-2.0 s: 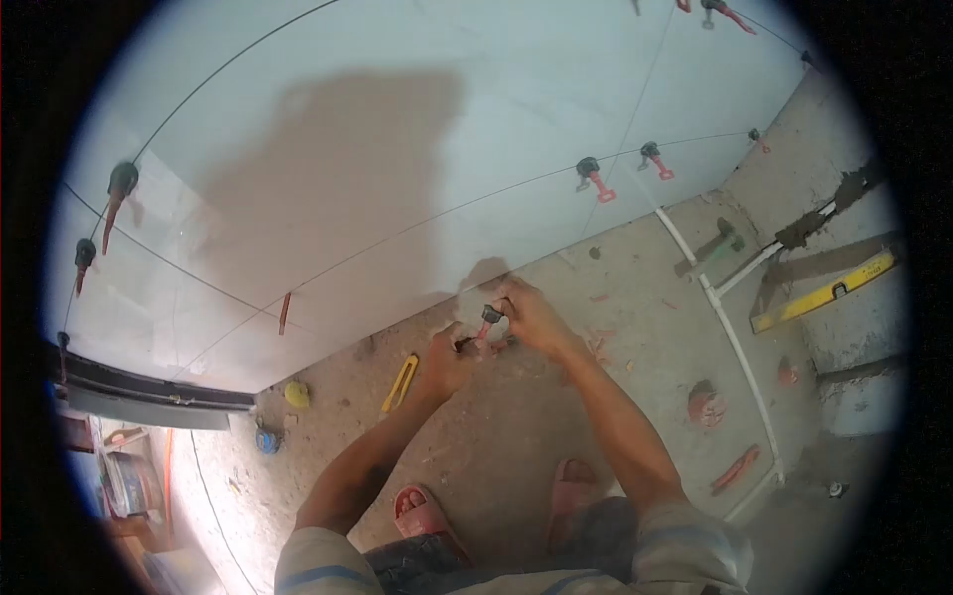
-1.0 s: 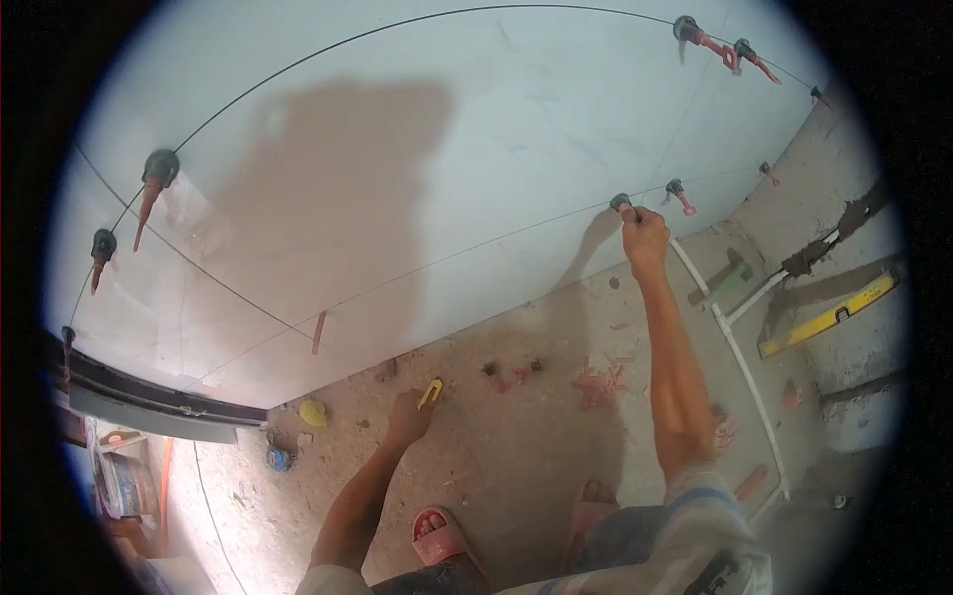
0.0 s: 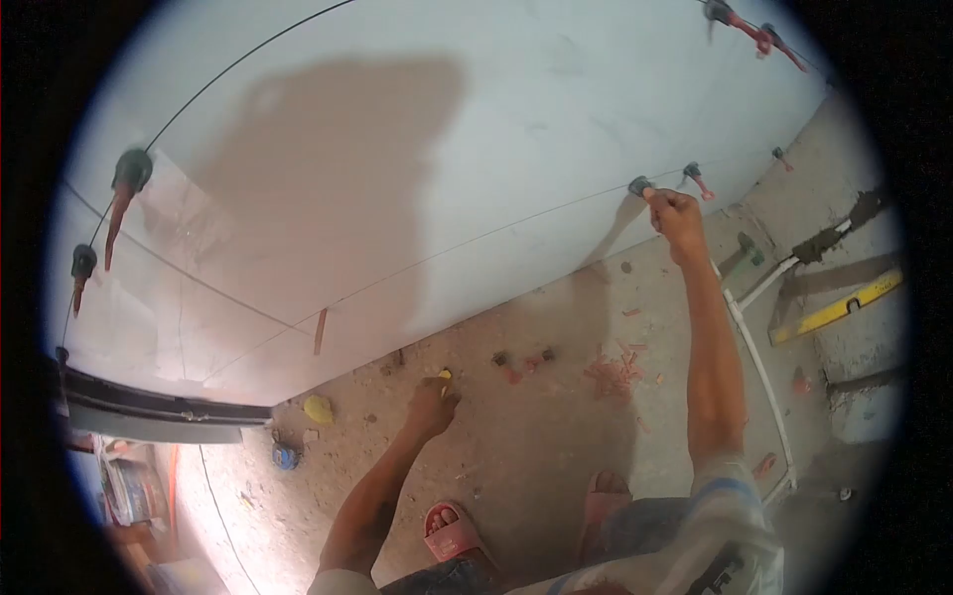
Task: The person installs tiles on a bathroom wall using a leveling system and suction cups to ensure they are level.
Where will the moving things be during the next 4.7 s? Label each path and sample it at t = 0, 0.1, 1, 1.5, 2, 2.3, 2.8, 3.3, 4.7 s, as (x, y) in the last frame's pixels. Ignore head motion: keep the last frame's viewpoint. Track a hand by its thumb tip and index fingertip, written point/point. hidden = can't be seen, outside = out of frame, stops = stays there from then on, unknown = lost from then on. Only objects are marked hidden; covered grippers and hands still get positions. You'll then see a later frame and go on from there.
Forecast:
red tile leveler with black cap: (645, 190) (643, 190) (642, 192) (644, 192) (639, 192) (637, 193) (675, 198) (561, 352) (536, 392)
left hand: (454, 400)/(444, 382) (457, 401)/(447, 383) (466, 411)/(455, 393) (448, 425)/(438, 406) (445, 434)/(434, 416) (449, 435)/(438, 418) (458, 438)/(450, 422) (492, 423)/(483, 408) (533, 385)/(528, 375)
right hand: (646, 192)/(649, 210) (643, 191)/(645, 207) (642, 191)/(643, 211) (647, 193)/(649, 209) (646, 189)/(647, 203) (644, 190)/(644, 204) (676, 194)/(672, 192) (569, 353)/(572, 353) (577, 347)/(577, 349)

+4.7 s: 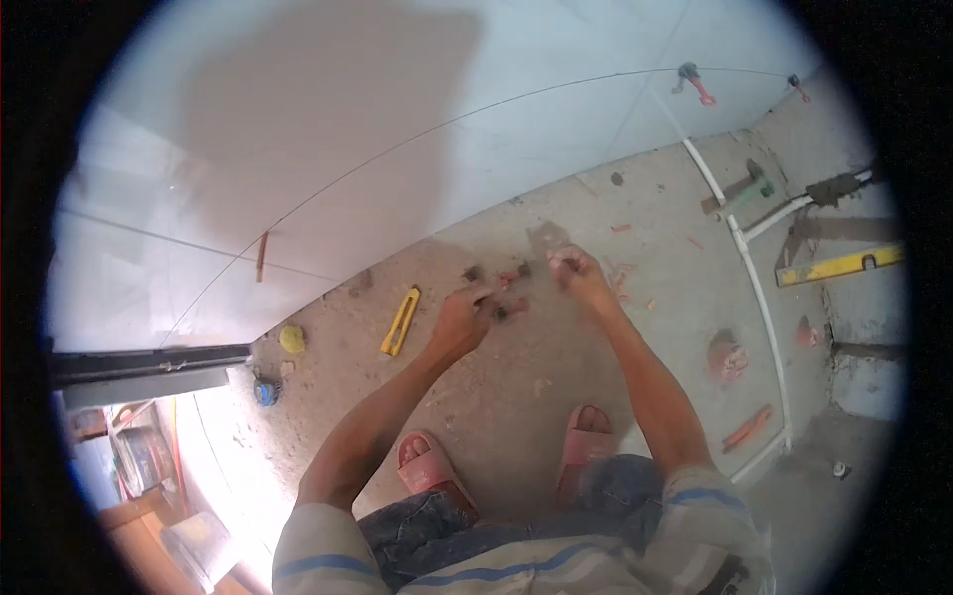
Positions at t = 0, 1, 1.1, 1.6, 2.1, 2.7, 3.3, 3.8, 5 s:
small red tile wedge: hidden hidden hidden (572, 258) (488, 256) (491, 246) (592, 96) (595, 87) (591, 84)
left hand: (498, 303)/(494, 292) (478, 294)/(480, 293) (475, 298)/(477, 295) (486, 292)/(490, 284) (475, 252)/(474, 244) (477, 247)/(477, 243) (441, 265)/(437, 255) (444, 273)/(436, 262) (449, 278)/(438, 262)
right hand: (552, 262)/(553, 265) (534, 287)/(531, 278) (561, 287)/(561, 271) (569, 275)/(571, 259) (495, 256)/(488, 253) (496, 249)/(492, 247) (589, 90)/(598, 100) (601, 84)/(594, 83) (590, 78)/(594, 81)

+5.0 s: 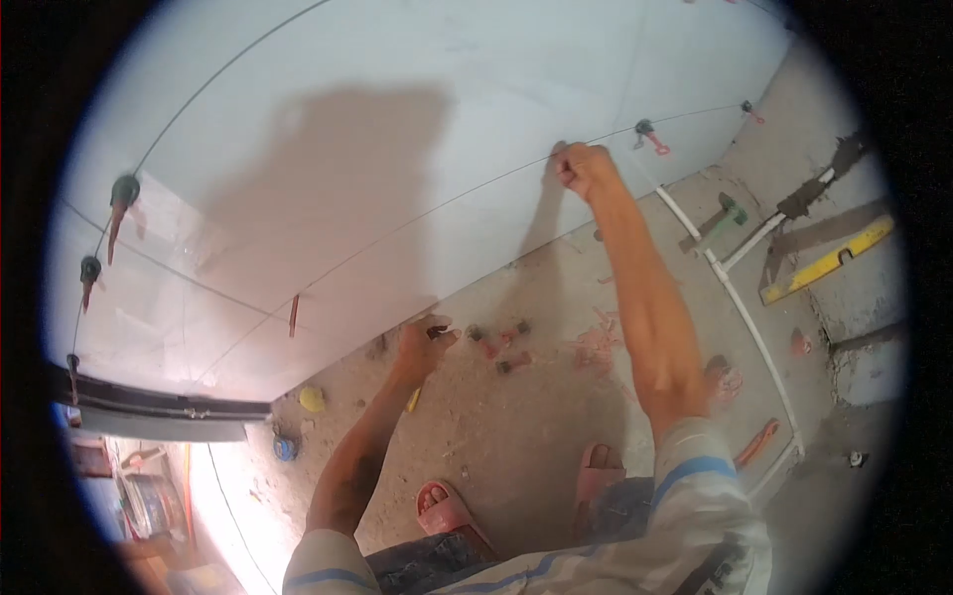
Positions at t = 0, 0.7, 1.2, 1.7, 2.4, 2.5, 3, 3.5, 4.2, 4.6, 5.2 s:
left hand: (456, 335)/(446, 322) (457, 367)/(451, 359) (461, 376)/(452, 368) (452, 388)/(445, 383) (457, 398)/(450, 392) (456, 401)/(450, 394) (456, 410)/(448, 401) (454, 412)/(448, 402) (635, 356)/(621, 320) (651, 347)/(657, 317) (662, 273)/(661, 245)
right hand: (558, 151)/(562, 153) (672, 179)/(659, 189) (646, 136)/(650, 136) (652, 136)/(654, 137) (653, 135)/(659, 139) (653, 135)/(660, 140) (653, 135)/(660, 138) (654, 134)/(663, 139) (653, 135)/(663, 145) (657, 136)/(664, 148) (653, 134)/(651, 144)

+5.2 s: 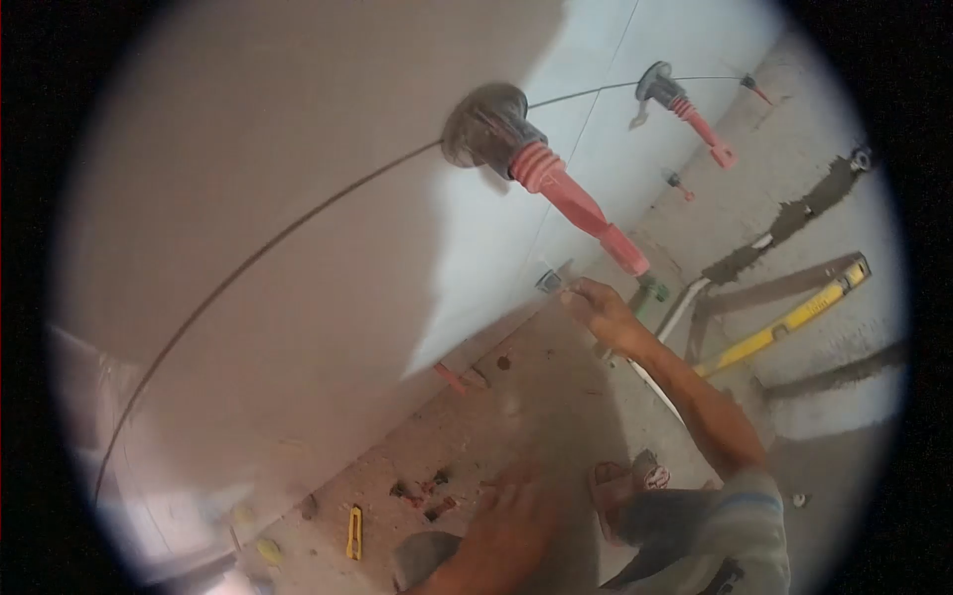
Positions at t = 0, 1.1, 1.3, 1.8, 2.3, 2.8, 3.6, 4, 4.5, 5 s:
red tile leveler with black cap: (557, 286) (558, 286) (562, 288) (557, 286) (543, 286) (577, 307) (480, 438) stops
red tile leveler with black cap: (679, 186) (679, 186) (679, 186) (679, 186) (679, 186) (679, 186) (675, 182) (698, 201) (615, 327) hidden
left hand: (561, 536)/(562, 502) (563, 287)/(574, 299) (570, 288)/(578, 308) (564, 289)/(576, 304) (548, 289)/(560, 305) (580, 315)/(589, 329) (478, 445)/(462, 450) (466, 457)/(451, 462) (625, 326)/(621, 315) (682, 132)/(727, 103)
right hand: (559, 301)/(556, 302) (621, 266)/(607, 283) (631, 252)/(619, 269) (636, 249)/(628, 262) (630, 248)/(621, 259) (629, 245)/(622, 259) (670, 186)/(671, 183) (695, 203)/(693, 199) (611, 335)/(606, 322) (549, 429)/(535, 415)

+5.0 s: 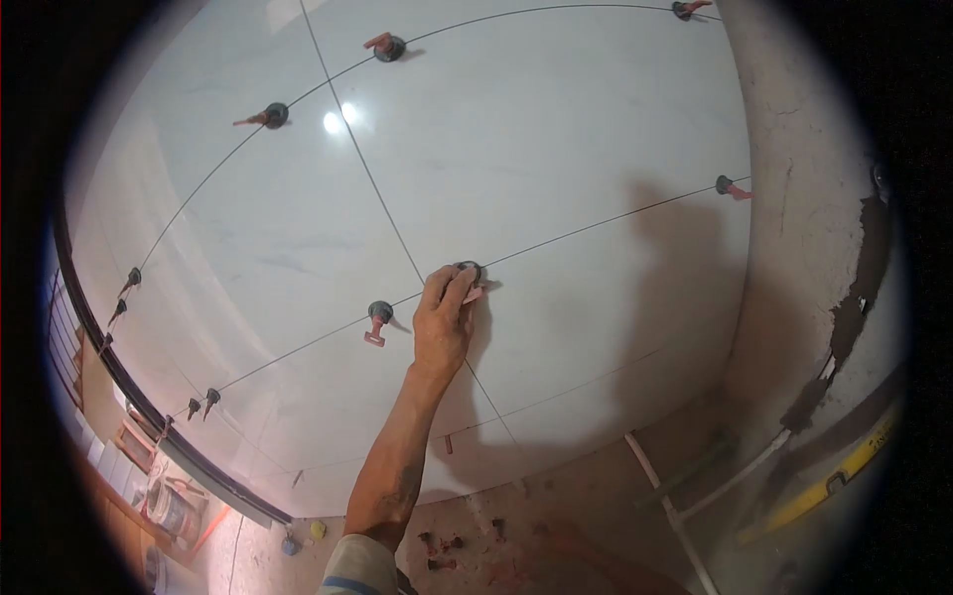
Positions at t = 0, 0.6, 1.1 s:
right hand: (539, 535)/(537, 521) (549, 514)/(553, 499) (548, 495)/(547, 488)

